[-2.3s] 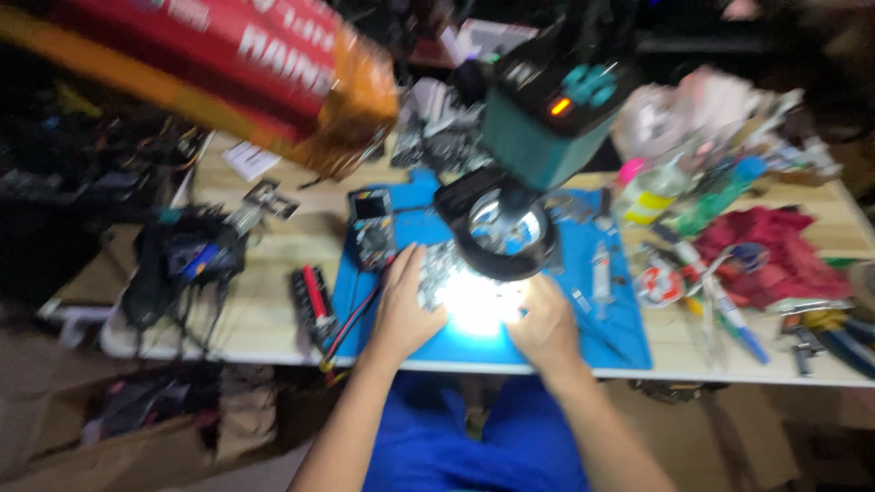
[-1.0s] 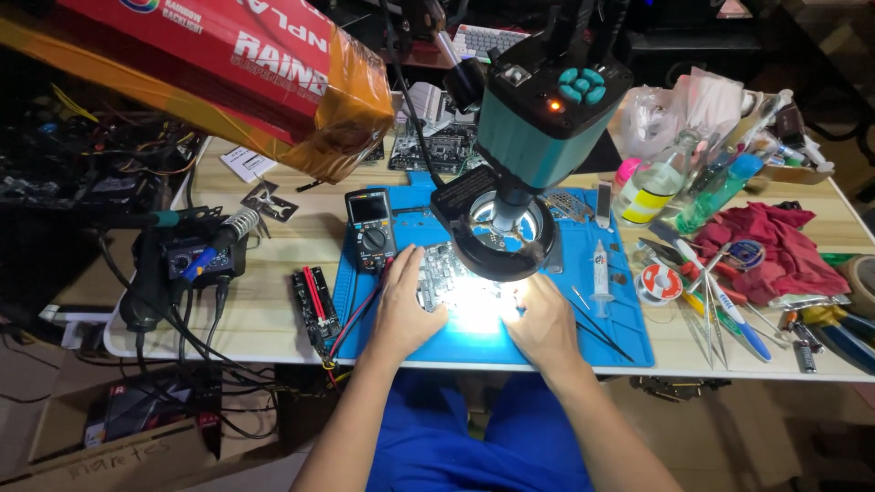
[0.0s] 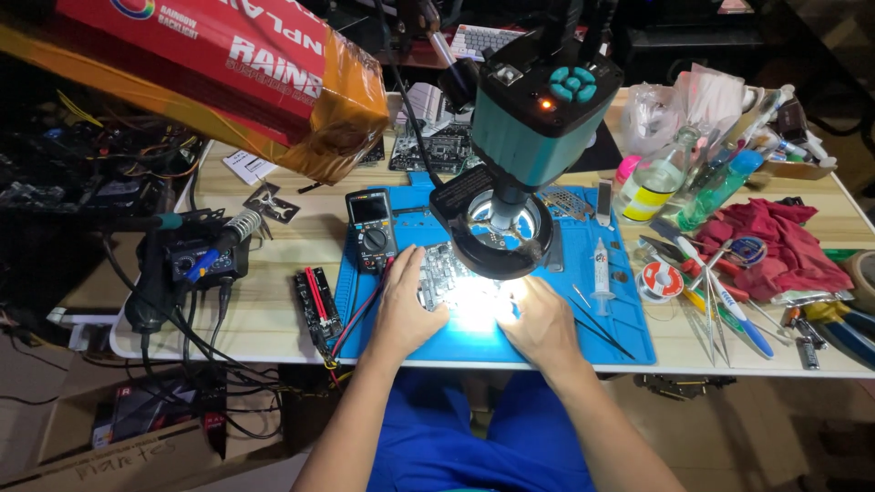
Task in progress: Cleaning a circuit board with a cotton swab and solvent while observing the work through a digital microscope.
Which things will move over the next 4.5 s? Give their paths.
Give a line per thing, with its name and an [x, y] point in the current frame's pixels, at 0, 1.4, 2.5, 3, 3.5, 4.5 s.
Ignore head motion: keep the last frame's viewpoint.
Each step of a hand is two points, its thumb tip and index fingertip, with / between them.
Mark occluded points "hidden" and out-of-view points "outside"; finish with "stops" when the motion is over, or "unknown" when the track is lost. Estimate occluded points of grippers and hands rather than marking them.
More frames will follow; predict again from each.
blue and white toothbrush: [723, 297] [723, 297] [509, 305] [525, 302] [522, 313] [516, 307]
right hand: [503, 300]/[518, 313] [735, 292]/[732, 279] [534, 320]/[530, 313] [551, 324]/[550, 316] [535, 325]/[538, 328] [532, 320]/[533, 316]

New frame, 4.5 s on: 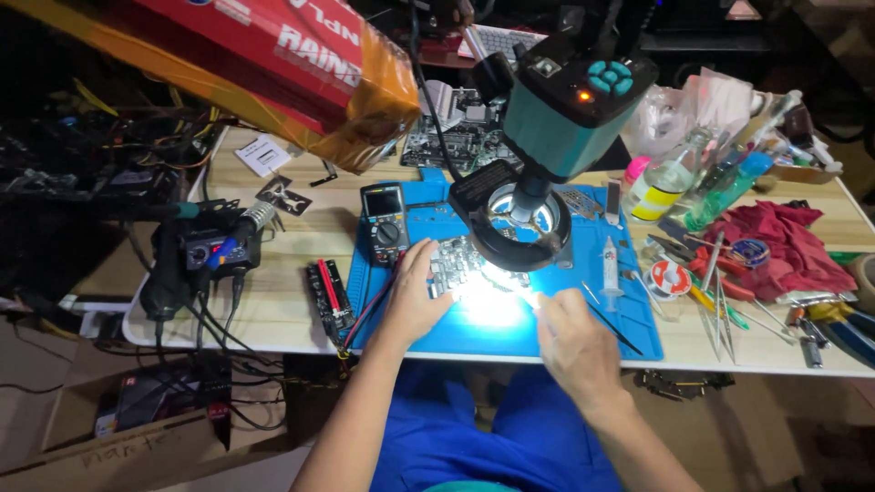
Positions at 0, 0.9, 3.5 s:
blue and white toothbrush: [530, 298] [534, 305] [710, 128]
right hand: [542, 314]/[542, 310] [540, 320]/[549, 319] [756, 74]/[766, 93]

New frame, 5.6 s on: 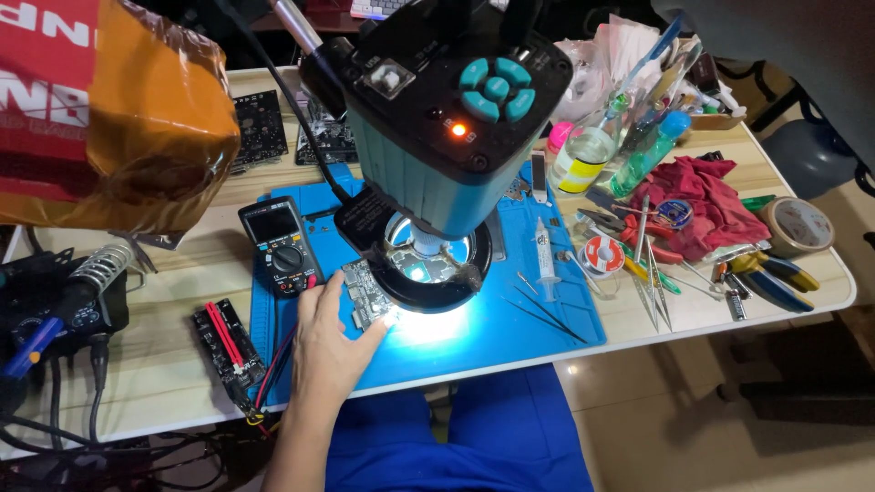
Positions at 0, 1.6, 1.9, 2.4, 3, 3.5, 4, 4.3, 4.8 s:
blue and white toothbrush: hidden [602, 231] [504, 302] [491, 295] [482, 298] [481, 300] [478, 306] [476, 307] [494, 310]

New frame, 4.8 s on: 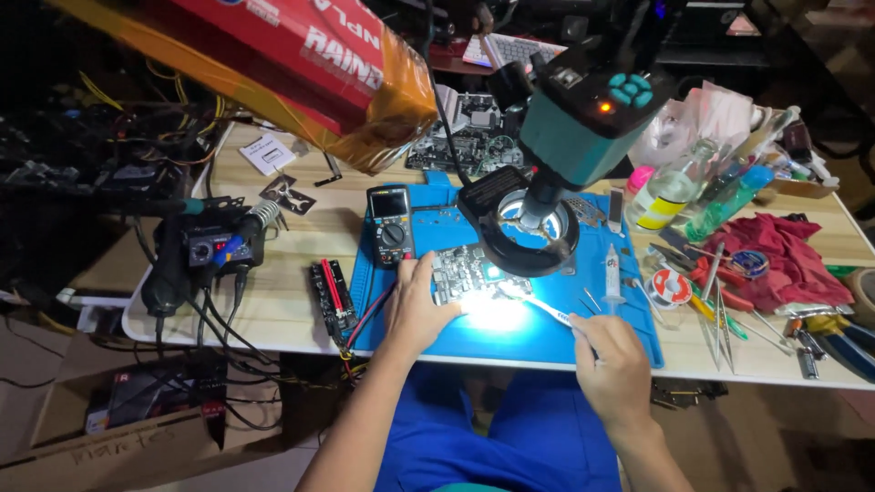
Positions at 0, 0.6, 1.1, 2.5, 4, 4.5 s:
right hand: [576, 332]/[567, 315] [564, 333]/[557, 315] [581, 328]/[575, 314] [572, 327]/[563, 314] [568, 334]/[557, 317] [593, 325]/[582, 318]

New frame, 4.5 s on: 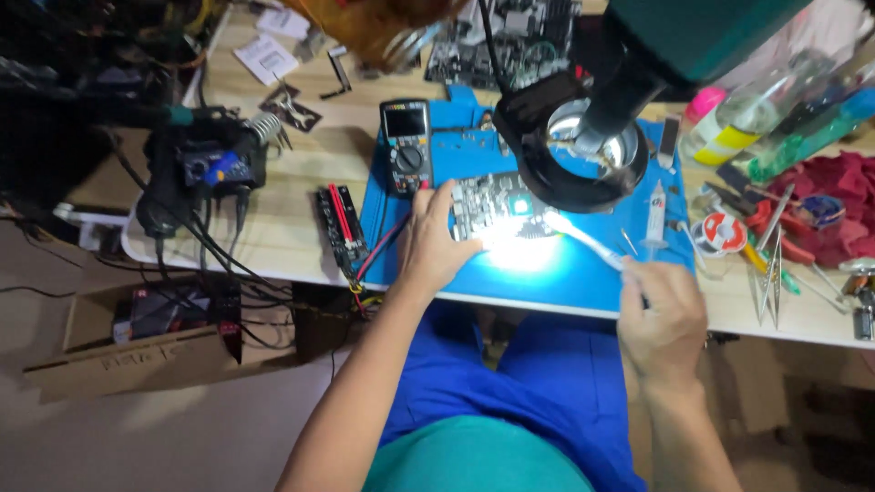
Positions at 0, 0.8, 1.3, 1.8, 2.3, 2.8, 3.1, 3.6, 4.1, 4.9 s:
blue and white toothbrush: [597, 247] [546, 233] [547, 245] [558, 256] [596, 241] [582, 236] [620, 236] [589, 251] [606, 251] [562, 213]
right hand: [629, 273]/[618, 264] [571, 255]/[566, 252] [566, 269]/[562, 262] [597, 278]/[583, 269] [633, 256]/[617, 250] [615, 246]/[602, 245] [645, 254]/[633, 248] [620, 270]/[611, 261] [637, 272]/[623, 260] [602, 217]/[594, 221]

